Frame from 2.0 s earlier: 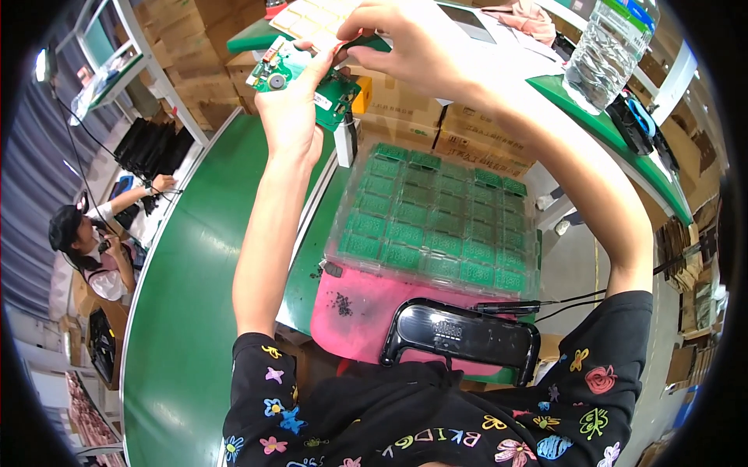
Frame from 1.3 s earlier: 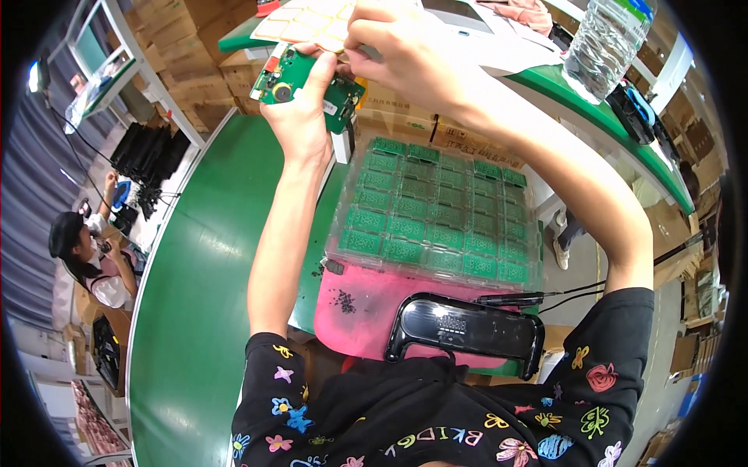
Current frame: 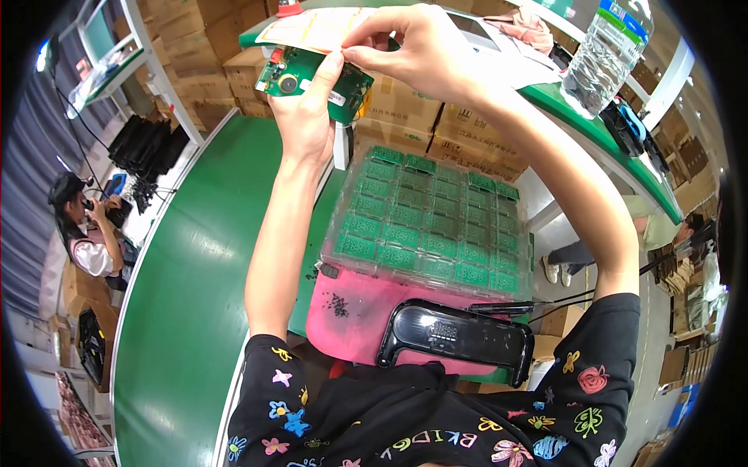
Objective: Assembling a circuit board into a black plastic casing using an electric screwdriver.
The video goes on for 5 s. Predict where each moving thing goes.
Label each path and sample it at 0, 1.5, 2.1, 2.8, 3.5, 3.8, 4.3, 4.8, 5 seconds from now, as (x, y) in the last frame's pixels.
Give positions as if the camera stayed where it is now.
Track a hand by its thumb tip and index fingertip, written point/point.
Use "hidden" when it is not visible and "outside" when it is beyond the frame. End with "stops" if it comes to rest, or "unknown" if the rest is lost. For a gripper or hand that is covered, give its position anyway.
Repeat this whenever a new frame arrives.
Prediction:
green circuit board: (313, 82) (336, 93) (343, 87) (538, 262) (484, 293) (436, 304) (438, 316) (466, 326) (495, 331)
sheet of red-bordered labels: (313, 27) (323, 11) (339, 12) stops
red-bordered label sticker: hidden hidden hidden (543, 275) (491, 290) (435, 300) (437, 311) (471, 325) (498, 331)
gray translucent pen: hidden hidden hidden hidden (685, 204) (685, 204) (659, 175) (669, 215) (646, 251)
left hand: (337, 55)/(321, 34) (325, 53)/(335, 50) (308, 46)/(359, 39) (546, 267)/(545, 221) (491, 278)/(483, 251) (451, 303)/(437, 271) (451, 317)/(440, 284) (471, 315)/(474, 290) (497, 322)/(503, 304)
right hand: (354, 55)/(351, 47) outside/(402, 1) (460, 3)/outside (542, 282)/(565, 254) (531, 288)/(539, 265) (675, 198)/(659, 196) (670, 174)/(672, 166) (689, 202)/(681, 179) (653, 279)/(649, 228)

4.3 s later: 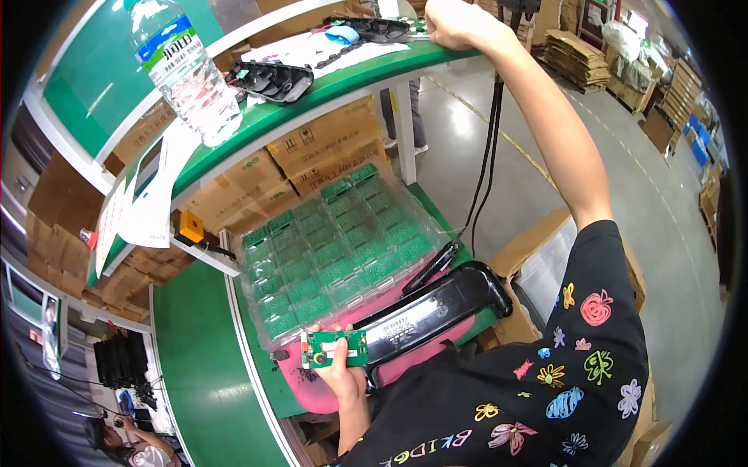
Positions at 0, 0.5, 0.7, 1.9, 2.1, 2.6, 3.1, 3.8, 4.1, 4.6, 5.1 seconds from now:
green circuit board: (334, 348) (345, 347) (350, 343) (410, 362) (405, 369) (355, 321) (367, 328) stops
red-bordered label sticker: (330, 346) (349, 344) (355, 341) hidden hidden (358, 318) (378, 325) stops
gray translucent pen: (423, 37) (423, 74) (424, 143) (447, 278) (458, 273) (480, 327) (455, 340) (452, 347) (453, 351) stops
left hand: (344, 341)/(316, 325) (337, 338)/(330, 315) (341, 338)/(344, 317) (428, 365)/(431, 342) (413, 377)/(417, 356) (309, 322)/(340, 290) (335, 344)/(369, 298) (337, 358)/(369, 304) stops
right hand: (426, 24)/(425, 15) (415, 34)/(381, 32) (435, 175)/(381, 132) (429, 249)/(441, 309) (491, 225)/(475, 270) (439, 322)/(435, 314) (393, 334)/(399, 327) (392, 337)/(396, 332) stops

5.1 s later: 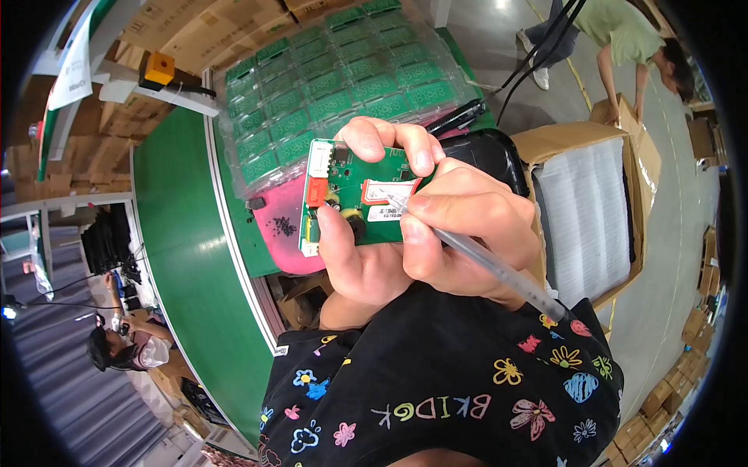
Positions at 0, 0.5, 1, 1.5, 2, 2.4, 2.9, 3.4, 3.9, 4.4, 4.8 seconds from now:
green circuit board: (363, 195) (366, 200) (363, 205) (368, 212) (365, 212) (364, 209) (380, 197) (417, 232) (418, 235) (409, 249) (388, 256)
red-bordered label sticker: (388, 193) (391, 197) (389, 201) (393, 209) (390, 209) (389, 205) (399, 192) hidden hidden hidden hidden
gray translucent pen: (479, 255) (484, 257) (484, 262) (485, 268) (483, 273) (482, 272) (555, 230) (526, 189) (491, 188) (479, 168) (473, 188)
left hand: (295, 236)/(371, 148) (298, 247)/(375, 155) (291, 249)/(369, 158) (296, 258)/(372, 169) (297, 259)/(368, 170) (298, 257)/(369, 167) (339, 238)/(401, 163) (425, 231)/(433, 184) (413, 234)/(429, 191) (407, 255)/(443, 210) (402, 272)/(427, 233)
right hand: (408, 213)/(421, 209) (421, 217)/(431, 219) (418, 215)/(427, 219) (416, 225)/(428, 217) (415, 228)/(425, 223) (414, 227)/(423, 221) (496, 207)/(527, 175) (438, 177)/(452, 167) (427, 193)/(432, 172) (433, 188)/(441, 169) (431, 208)/(431, 188)

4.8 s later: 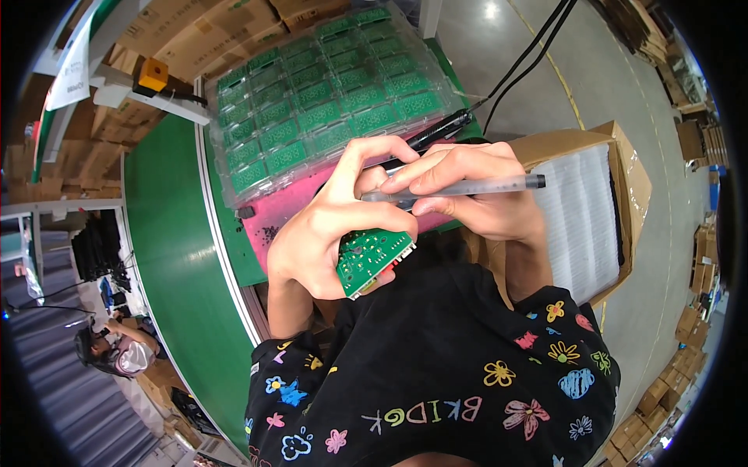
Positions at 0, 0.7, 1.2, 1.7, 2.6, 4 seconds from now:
green circuit board: (374, 257) (341, 238) (334, 222) (350, 226) (353, 204) outside
gray translucent pen: (456, 188) (478, 169) (484, 129) hidden hidden hidden
left hand: (387, 273)/(411, 233) (365, 257)/(381, 224) (340, 245)/(374, 218) (348, 246)/(380, 216) (351, 211)/(379, 188) unknown
right hand: (415, 209)/(415, 188) (441, 193)/(455, 169) (451, 141)/(460, 129) unknown

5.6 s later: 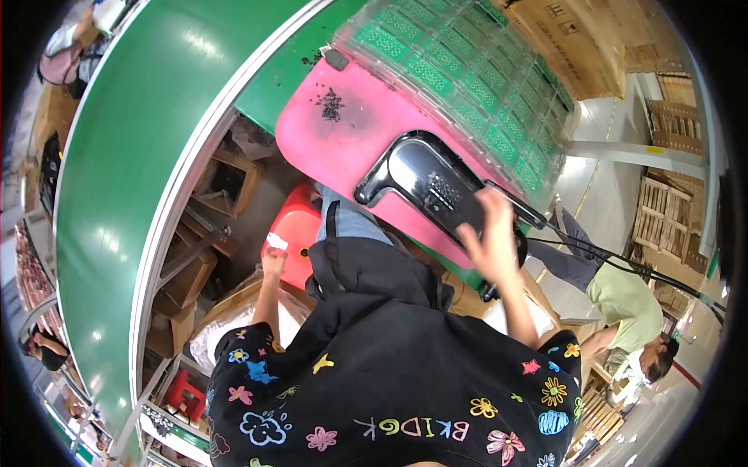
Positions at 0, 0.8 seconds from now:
left hand: (285, 252)/(275, 247) (267, 214)/(268, 214)
right hand: (464, 228)/(482, 194) (421, 298)/(462, 310)

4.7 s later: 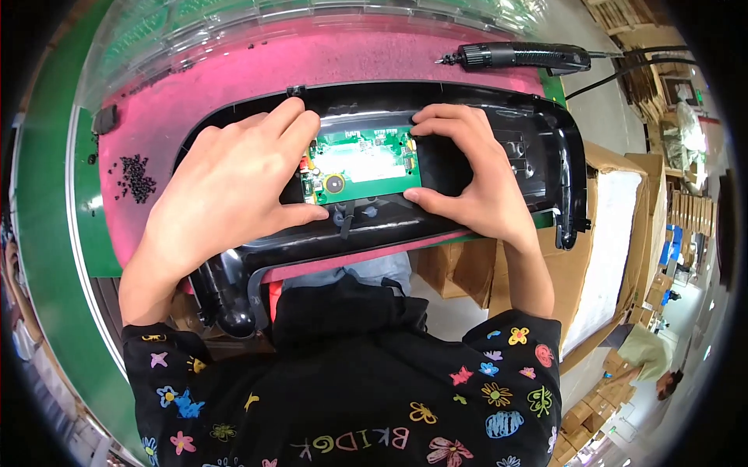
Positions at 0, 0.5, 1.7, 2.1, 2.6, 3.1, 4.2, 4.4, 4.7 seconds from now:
black electric screwdriver: (519, 56) (519, 56) (523, 44) (514, 13) (578, 139) (567, 225) (559, 244) (555, 240) (544, 211)
left hand: (304, 211)/(299, 140) (299, 212)/(296, 142) (313, 215)/(317, 114) (323, 171)/(309, 118) (335, 204)/(357, 189) (323, 181)/(336, 181) (338, 189)/(350, 166) (338, 176)/(351, 148) (330, 175)/(326, 138)
right hand: (419, 191)/(421, 133) (418, 191)/(419, 132) (578, 20)/(597, 32) outside unknown

